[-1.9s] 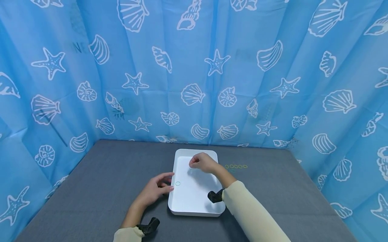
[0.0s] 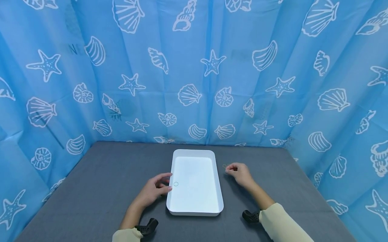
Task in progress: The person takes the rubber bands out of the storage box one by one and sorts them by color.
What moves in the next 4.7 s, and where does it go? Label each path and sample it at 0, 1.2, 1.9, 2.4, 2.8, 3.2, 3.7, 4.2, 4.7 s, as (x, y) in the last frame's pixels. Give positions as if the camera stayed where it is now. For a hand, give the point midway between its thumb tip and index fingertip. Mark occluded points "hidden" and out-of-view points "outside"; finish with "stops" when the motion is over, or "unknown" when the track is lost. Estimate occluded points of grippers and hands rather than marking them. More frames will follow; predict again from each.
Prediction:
green rubber band: (226, 172) (235, 170) stops
right hand: (230, 171) (240, 169) (240, 169) (238, 161) (231, 154) (221, 152) (204, 156) (191, 165) (182, 177)

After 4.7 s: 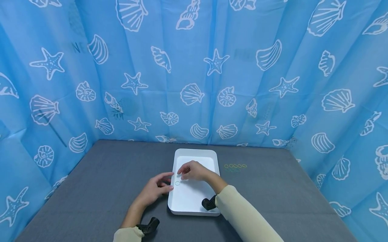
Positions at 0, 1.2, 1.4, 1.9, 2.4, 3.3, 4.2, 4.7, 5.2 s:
green rubber band: (177, 183) (178, 183) (179, 183) (184, 179) (193, 167) (215, 163) (234, 167) (239, 169) (242, 170)
right hand: (183, 177) (183, 184) (184, 182) (189, 177) (197, 167) (219, 161) (238, 165) (244, 168) (246, 169)

